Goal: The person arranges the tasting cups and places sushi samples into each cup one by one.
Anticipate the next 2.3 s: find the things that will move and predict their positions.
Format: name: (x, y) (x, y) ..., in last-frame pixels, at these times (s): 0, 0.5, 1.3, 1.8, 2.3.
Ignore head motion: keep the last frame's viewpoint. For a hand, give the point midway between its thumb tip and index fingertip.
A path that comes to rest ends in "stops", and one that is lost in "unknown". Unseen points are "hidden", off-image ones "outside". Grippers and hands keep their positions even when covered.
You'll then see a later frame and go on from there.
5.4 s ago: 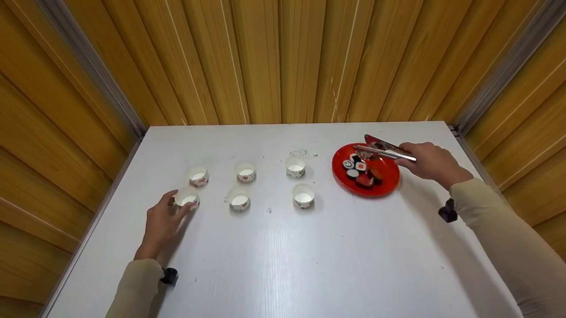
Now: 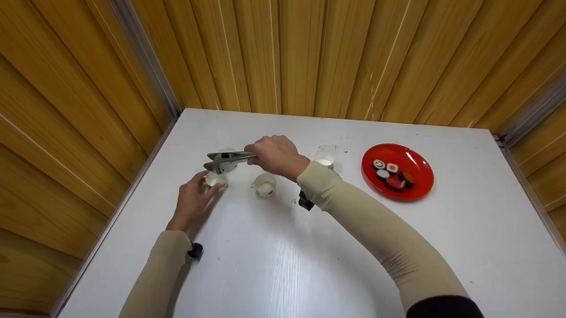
metal tongs: (233, 159) (230, 162) (229, 162) (235, 160) (258, 152)
seaweed sushi roll with pale filling: (225, 159) (221, 163) (217, 182) stops
right hand: (254, 164) (250, 167) (249, 168) (257, 166) (279, 159)

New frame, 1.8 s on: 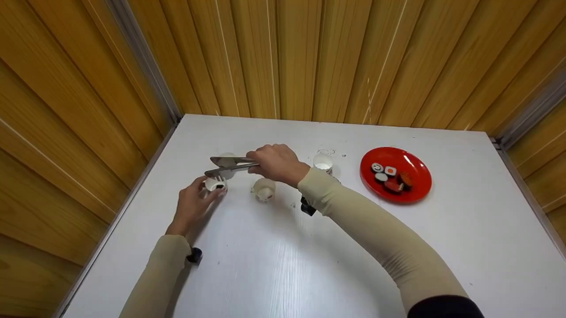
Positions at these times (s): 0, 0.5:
metal tongs: (234, 164) (257, 157)
right hand: (256, 171) (278, 163)

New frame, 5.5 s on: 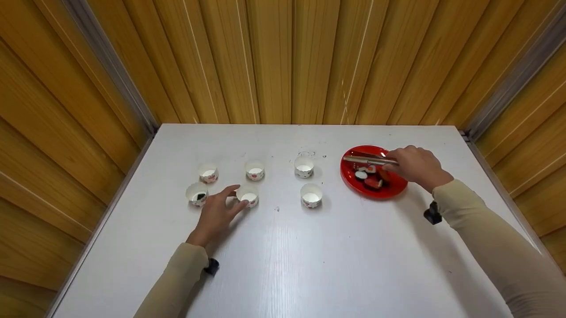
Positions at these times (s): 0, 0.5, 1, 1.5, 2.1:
metal tongs: (371, 160) (371, 159) (372, 155) (373, 148) (366, 144)
sushi roll with dark patterned top: (358, 165) (358, 165) (359, 160) (359, 153) (352, 147)
right hand: (391, 171) (391, 171) (392, 164) (393, 158) (387, 152)

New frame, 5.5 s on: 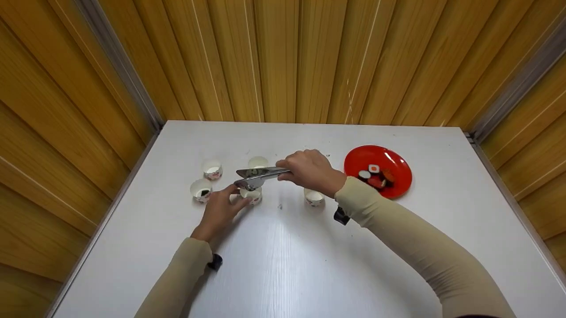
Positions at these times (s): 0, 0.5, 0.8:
sushi roll with dark patterned top: (252, 182) (251, 195) (251, 195)

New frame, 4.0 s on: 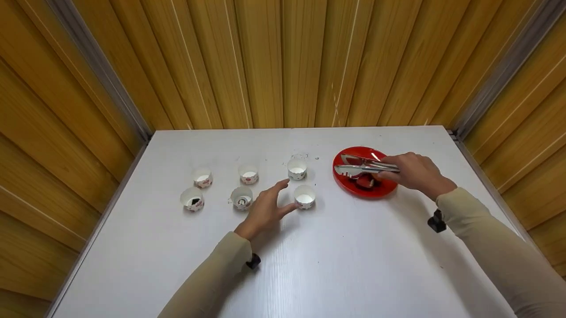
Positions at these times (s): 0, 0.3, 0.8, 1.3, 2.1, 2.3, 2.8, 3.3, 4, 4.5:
sushi roll with white top: (353, 176) (353, 176) (353, 176) (353, 176) (353, 176) (353, 176) (353, 176) (353, 176) (352, 174) (357, 163)

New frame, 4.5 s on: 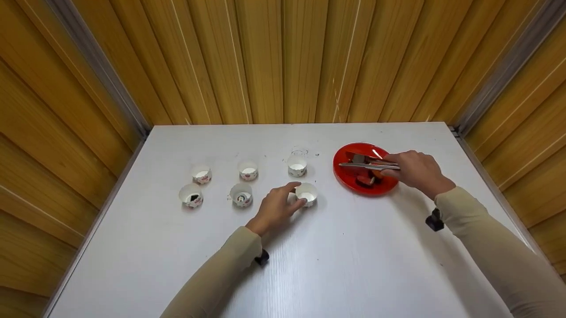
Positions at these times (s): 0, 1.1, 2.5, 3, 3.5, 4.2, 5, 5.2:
metal tongs: (370, 163) (376, 160) (379, 156) (376, 155) (360, 164) (336, 180) stops
sushi roll with white top: (357, 160) (358, 159) (356, 162) (349, 159) (334, 167) (309, 186) (306, 197) (306, 197)
right hand: (388, 172) (394, 170) (398, 169) (394, 167) (381, 175) (358, 189) (354, 193) (354, 193)

